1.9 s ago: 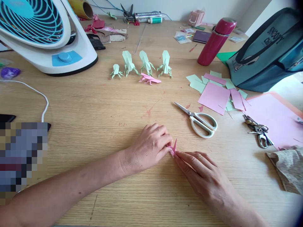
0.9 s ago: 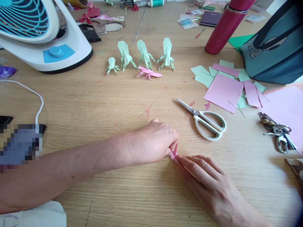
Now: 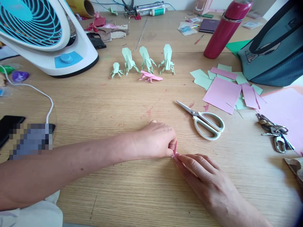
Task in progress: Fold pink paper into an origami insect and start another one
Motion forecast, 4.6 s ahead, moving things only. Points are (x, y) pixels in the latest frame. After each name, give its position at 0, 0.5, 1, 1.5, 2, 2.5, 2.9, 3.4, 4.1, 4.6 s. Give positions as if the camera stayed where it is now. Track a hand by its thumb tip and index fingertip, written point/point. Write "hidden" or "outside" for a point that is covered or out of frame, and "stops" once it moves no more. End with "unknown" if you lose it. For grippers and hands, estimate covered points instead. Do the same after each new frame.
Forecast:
pink folded paper origami piece: (175, 152) (174, 152) (175, 153) (175, 152) (174, 151) (173, 152) (174, 153) (174, 152) (174, 151) (179, 160)
left hand: (172, 151)/(173, 155) (170, 150)/(172, 156) (173, 153)/(171, 156) (171, 160)/(170, 161) (163, 165)/(173, 159) (157, 165)/(171, 156) (156, 166)/(169, 157) (166, 169)/(174, 161) (164, 170)/(175, 157) (173, 177)/(178, 155)
right hand: (190, 176)/(172, 162) (190, 176)/(173, 162) (189, 175)/(173, 163) (189, 175)/(173, 164) (188, 176)/(173, 162) (184, 172)/(171, 160) (182, 172)/(171, 160) (184, 172)/(172, 160) (187, 173)/(173, 157) (199, 170)/(184, 161)

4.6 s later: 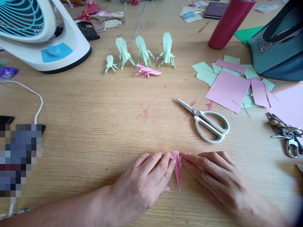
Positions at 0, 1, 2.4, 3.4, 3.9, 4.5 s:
pink folded paper origami piece: (178, 166) (178, 164) (178, 163) (179, 170) (176, 173) (172, 156)
left hand: (170, 184)/(177, 160) (173, 186)/(182, 165) (169, 181)/(181, 165) (162, 178)/(180, 170) (167, 173)/(166, 156) (192, 174)/(177, 157)
right hand: (199, 178)/(183, 167) (195, 171)/(180, 159) (194, 175)/(181, 166) (187, 164)/(180, 164) (191, 170)/(185, 169) (196, 156)/(189, 143)

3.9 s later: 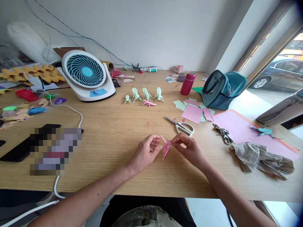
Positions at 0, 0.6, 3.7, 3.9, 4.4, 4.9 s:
pink folded paper origami piece: (167, 147) (163, 132) (158, 108) stops
left hand: (162, 146)/(161, 140) (170, 133)/(166, 136) (163, 106)/(159, 113) stops
right hand: (173, 142)/(171, 145) (173, 131)/(169, 126) unknown

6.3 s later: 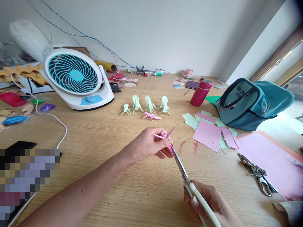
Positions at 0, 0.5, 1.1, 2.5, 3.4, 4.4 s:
pink folded paper origami piece: (167, 139) (167, 140) (168, 139) (169, 141) (166, 140) (170, 151)
white-handled scissors: (188, 183) (188, 182) (188, 181) (188, 182) (196, 176) (206, 159)
left hand: (175, 141)/(166, 146) (176, 142)/(166, 145) (175, 139)/(169, 145) (175, 141)/(169, 146) (171, 138)/(166, 142) (177, 150)/(171, 153)
right hand: (186, 196)/(194, 213) (186, 194)/(195, 212) (186, 195)/(194, 211) (185, 194)/(192, 209) (193, 187)/(194, 196) (208, 168)/(211, 164)

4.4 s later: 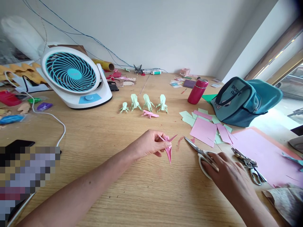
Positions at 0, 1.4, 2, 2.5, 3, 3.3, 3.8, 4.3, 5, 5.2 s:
pink folded paper origami piece: (168, 146) (185, 170) (184, 171) (182, 166) (181, 163) (183, 166) stops
left hand: (174, 144)/(169, 147) (192, 168)/(185, 171) (190, 172)/(186, 172) (190, 165)/(184, 164) (190, 163)/(181, 163) (193, 166)/(184, 167) (195, 169)/(186, 172) (196, 167)/(187, 171) (193, 167)/(187, 170) (191, 168)/(186, 171)
right hand: (204, 161)/(206, 158) (190, 172)/(189, 170) (188, 169)/(188, 171) (184, 170)/(186, 176) (190, 170)/(188, 168) (192, 175)/(187, 173) (194, 177)/(189, 174) (193, 172)/(191, 175) (192, 167)/(193, 171) (191, 166)/(192, 172)

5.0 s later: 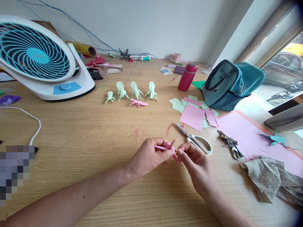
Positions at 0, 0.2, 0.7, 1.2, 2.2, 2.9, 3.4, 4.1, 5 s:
left hand: (179, 150)/(173, 154) (177, 152)/(173, 155) (181, 154)/(174, 153) (180, 154)/(174, 155) (175, 152)/(173, 154) (176, 147)/(175, 148) (176, 149)/(174, 147) (175, 146)/(173, 146) (174, 152)/(170, 152)
right hand: (177, 150)/(179, 154) (177, 149)/(178, 155) (179, 152)/(178, 155) (179, 153)/(179, 157) (176, 150)/(176, 154) (178, 147)/(177, 150) (177, 149)/(176, 154) (175, 150)/(176, 154) (169, 160)/(171, 156)

